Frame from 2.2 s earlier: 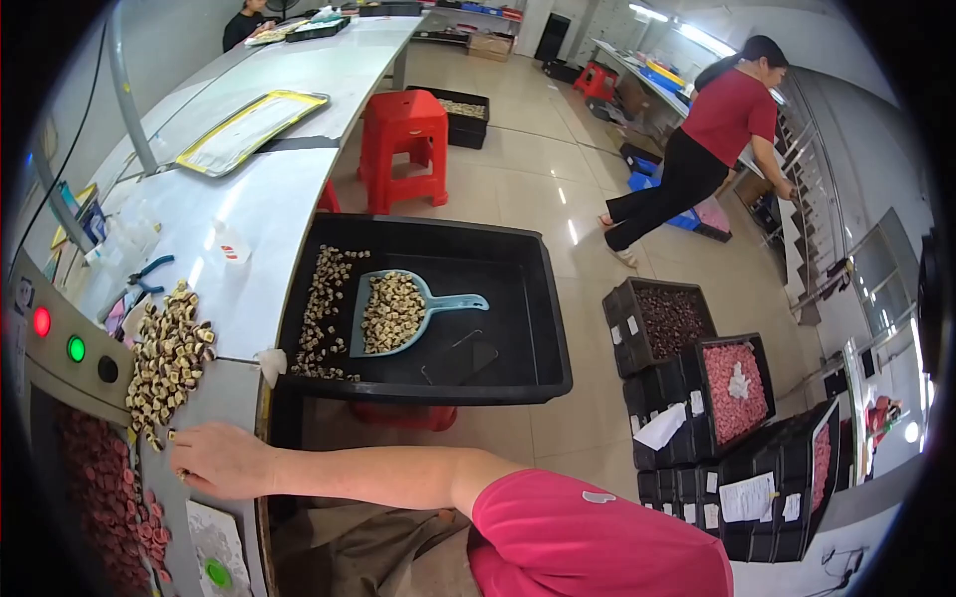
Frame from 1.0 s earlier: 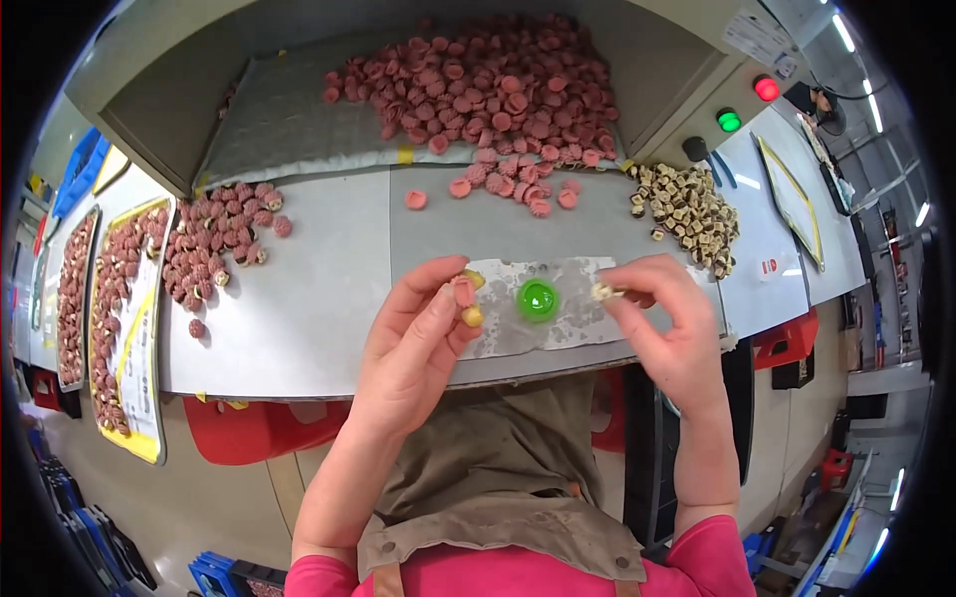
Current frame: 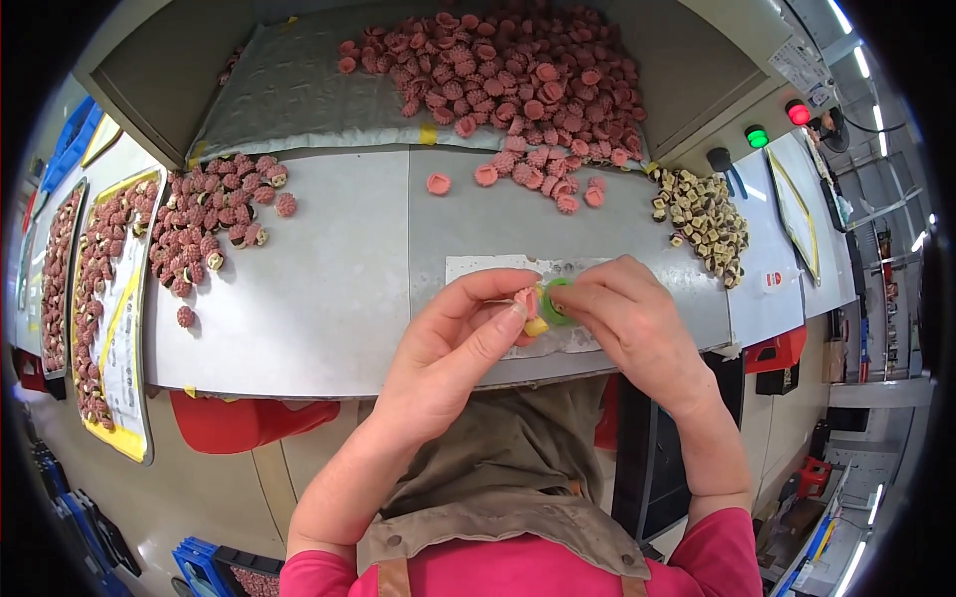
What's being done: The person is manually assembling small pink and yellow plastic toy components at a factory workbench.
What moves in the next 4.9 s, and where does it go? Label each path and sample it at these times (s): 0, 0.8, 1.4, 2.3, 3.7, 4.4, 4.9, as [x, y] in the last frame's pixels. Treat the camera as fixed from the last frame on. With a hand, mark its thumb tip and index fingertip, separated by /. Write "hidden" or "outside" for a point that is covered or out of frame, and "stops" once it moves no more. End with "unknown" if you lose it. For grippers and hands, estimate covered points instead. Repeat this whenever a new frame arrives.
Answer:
pink bumpy toy cap: [526, 303] [527, 307] hidden hidden hidden [590, 402] [547, 380]
cream and brown toy head: [560, 304] [542, 318] [565, 347] hidden hidden [586, 400] [540, 374]
left hand: [514, 308]/[525, 276] [516, 318]/[530, 291] [545, 336]/[537, 265] [606, 354]/[597, 283] [570, 392]/[575, 321] [581, 395]/[573, 335] [530, 368]/[532, 325]
right hand: [580, 314]/[569, 296] [556, 330]/[555, 304] [558, 369]/[564, 319] [596, 359]/[597, 315] [586, 384]/[600, 355] [608, 404]/[604, 390] [569, 394]/[569, 372]

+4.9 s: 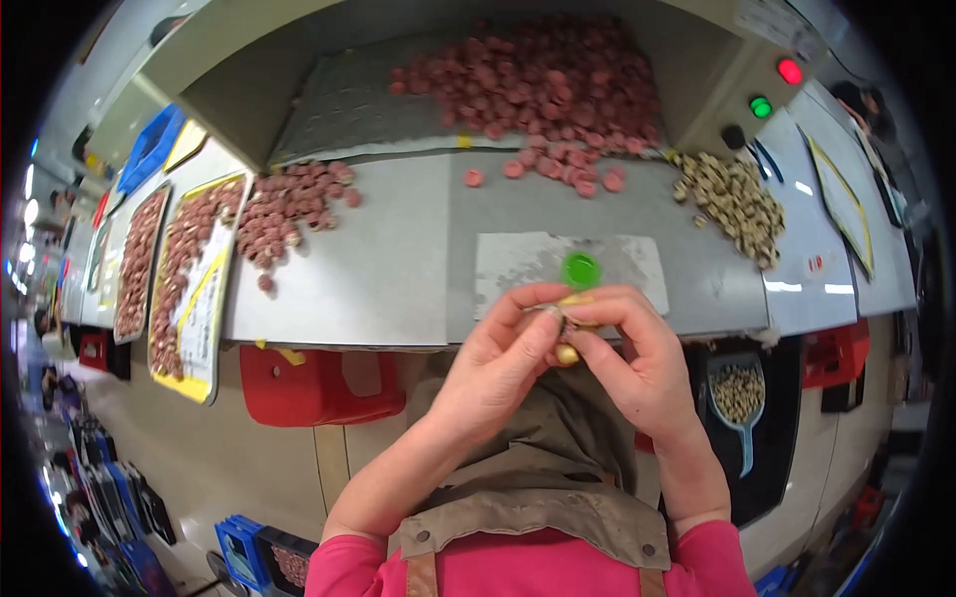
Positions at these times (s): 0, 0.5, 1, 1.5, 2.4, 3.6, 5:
pink bumpy toy cap: [474, 178] [474, 178] [474, 178] [495, 199] [544, 251] [533, 243] [552, 257]
cream and brown toy head: hidden hidden hidden [699, 202] [658, 215] [597, 270] [566, 261]
left hand: [548, 312]/[559, 285] [217, 312]/[205, 297] [245, 231]/[236, 209] [502, 201]/[500, 189] [526, 257]/[545, 233] [515, 245]/[536, 225] [542, 275]/[551, 245]
right hand: [586, 343]/[584, 321] outside [669, 350]/[653, 328] [710, 214]/[709, 205] [658, 233]/[663, 210] [612, 277]/[608, 263] [561, 286]/[573, 256]

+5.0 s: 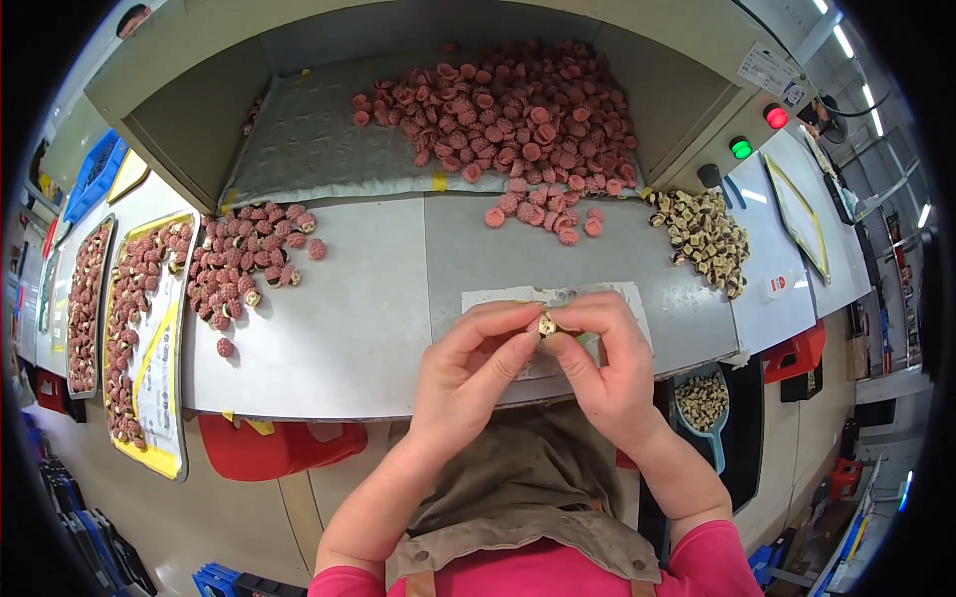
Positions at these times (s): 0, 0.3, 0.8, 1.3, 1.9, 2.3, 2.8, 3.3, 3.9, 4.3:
cream and brown toy head: [548, 324] [558, 349] [555, 348] [535, 335] hidden hidden hidden hidden hidden hidden
pink bumpy toy cap: [494, 218] [494, 218] [494, 218] [494, 218] [494, 218] [494, 218] [512, 261] [533, 315] [520, 317] [518, 317]
left hand: [524, 342]/[530, 306] [536, 340]/[529, 281] [539, 347]/[538, 290] [522, 325]/[535, 288] [249, 321]/[243, 307] [180, 311]/[173, 299] [483, 229]/[486, 208] [522, 321]/[525, 289] [506, 323]/[518, 293] [503, 321]/[517, 292]
right hand: [544, 349]/[556, 318] [546, 374]/[551, 329] [550, 364]/[552, 331] [549, 359]/[548, 327] [685, 283]/[686, 258] [689, 273]/[691, 253] [683, 271]/[688, 251] [672, 261]/[671, 244] [672, 267]/[673, 250] [662, 274]/[675, 256]

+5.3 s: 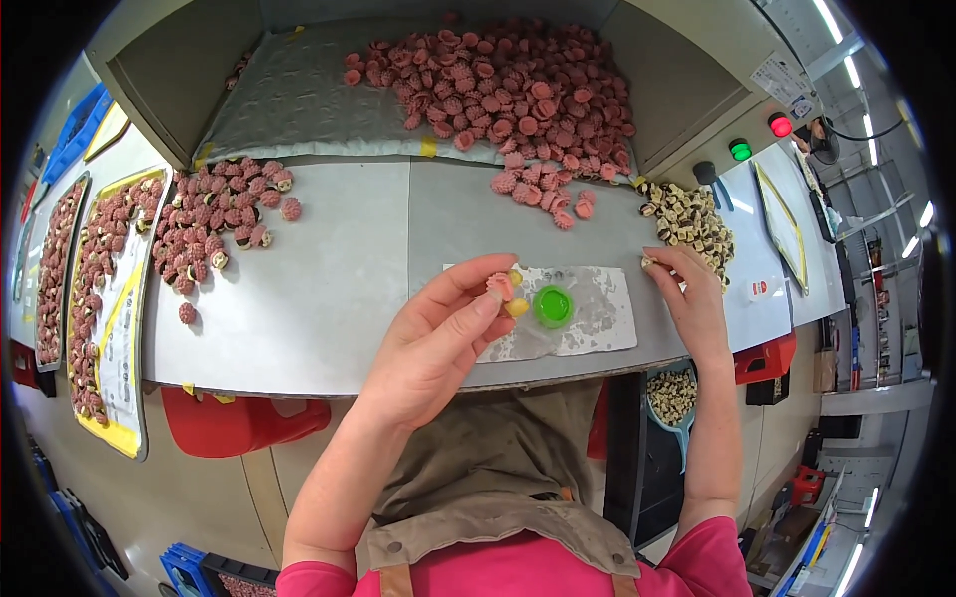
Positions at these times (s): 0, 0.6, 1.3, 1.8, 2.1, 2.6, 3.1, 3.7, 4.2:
pink bumpy toy cap: [500, 285] [500, 294] [512, 299] [524, 305] [516, 304] hidden hidden [528, 331] hidden
cream and brown toy head: [647, 261] [551, 305] [548, 312] [567, 301] [529, 310] [536, 323] [544, 336] [520, 327] hidden
left hand: [487, 292]/[498, 260] [485, 300]/[500, 271] [498, 299]/[511, 270] [506, 301]/[528, 283] [502, 301]/[525, 283] [513, 323]/[518, 279] [528, 329]/[530, 272] [504, 301]/[524, 273] [495, 310]/[507, 278]
right hand: [655, 272]/[654, 257] [567, 318]/[563, 298] [564, 317]/[557, 300] [582, 308]/[576, 284] [543, 320]/[546, 295] [540, 339]/[554, 300] [539, 359]/[540, 317] [540, 350]/[531, 311] [530, 338]/[519, 307]

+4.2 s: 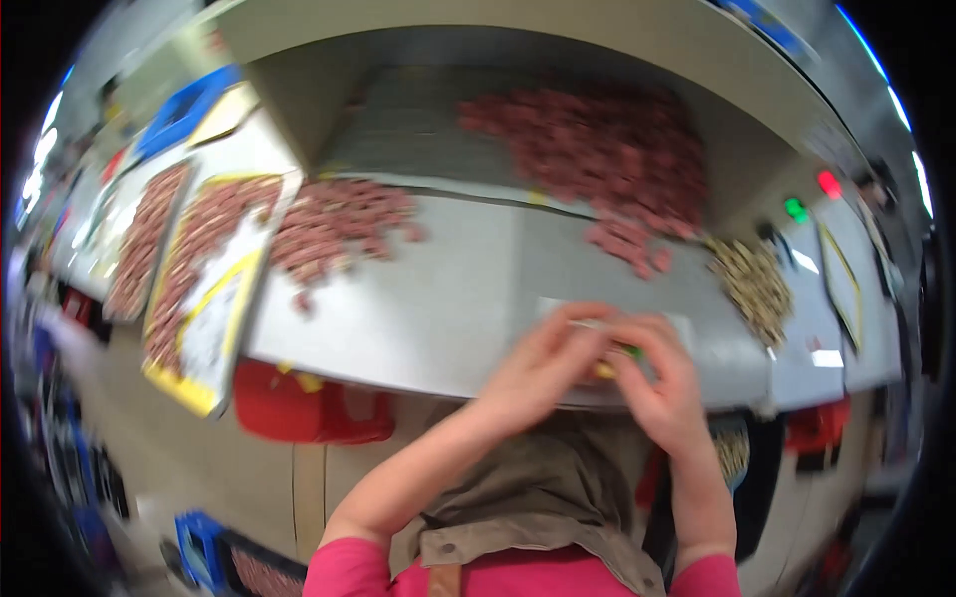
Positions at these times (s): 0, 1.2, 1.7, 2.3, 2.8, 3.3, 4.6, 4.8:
small translucent glue bottle: [822, 353] [822, 353] [807, 344] [694, 375] [694, 373] [813, 356] [823, 364] [823, 364]
left hand: [594, 333]/[604, 312] [612, 196]/[628, 188] [578, 210]/[585, 200] [578, 219]/[584, 207] [578, 219]/[583, 208] [576, 211]/[584, 201] [603, 324]/[605, 298] [605, 321]/[606, 295]
right hand: [616, 361]/[612, 334] [847, 339]/[860, 346] [785, 338]/[796, 321] [680, 379]/[690, 337] [678, 385]/[690, 341] [797, 355]/[808, 341] [664, 382]/[661, 372] [663, 379]/[660, 368]

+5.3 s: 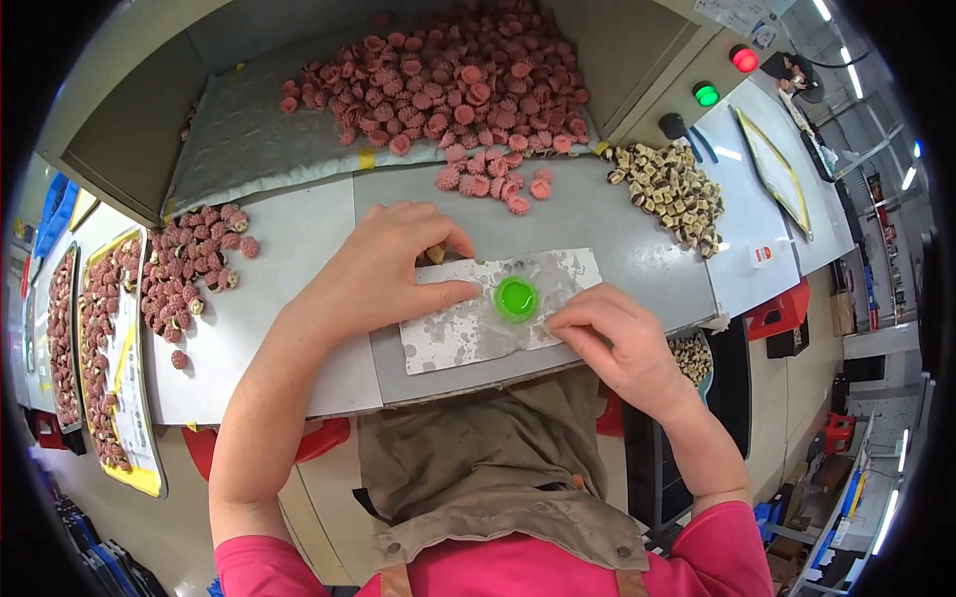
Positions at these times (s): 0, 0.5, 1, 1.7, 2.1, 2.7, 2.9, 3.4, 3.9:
pink bumpy toy cap: [447, 179] [447, 179] [432, 185] [425, 269] [429, 279] [465, 294] [466, 299] stops
cream and brown toy head: hidden hidden [598, 216] [575, 215] [573, 219] [515, 303] [518, 298] [513, 300] [475, 311]
left hand: [466, 291]/[455, 258] [388, 181]/[382, 172] [435, 195]/[430, 167] [394, 273]/[412, 240] [394, 291]/[414, 252] [449, 313]/[455, 269] [450, 320]/[453, 274] [443, 312]/[462, 282] [454, 321]/[466, 290]
right hand: [572, 330]/[565, 318] [621, 178]/[617, 165] [593, 224]/[602, 209] [588, 223]/[581, 207] [588, 227]/[580, 212] [540, 308]/[523, 288] [536, 308]/[522, 285] [531, 310]/[518, 281] [493, 330]/[482, 298]

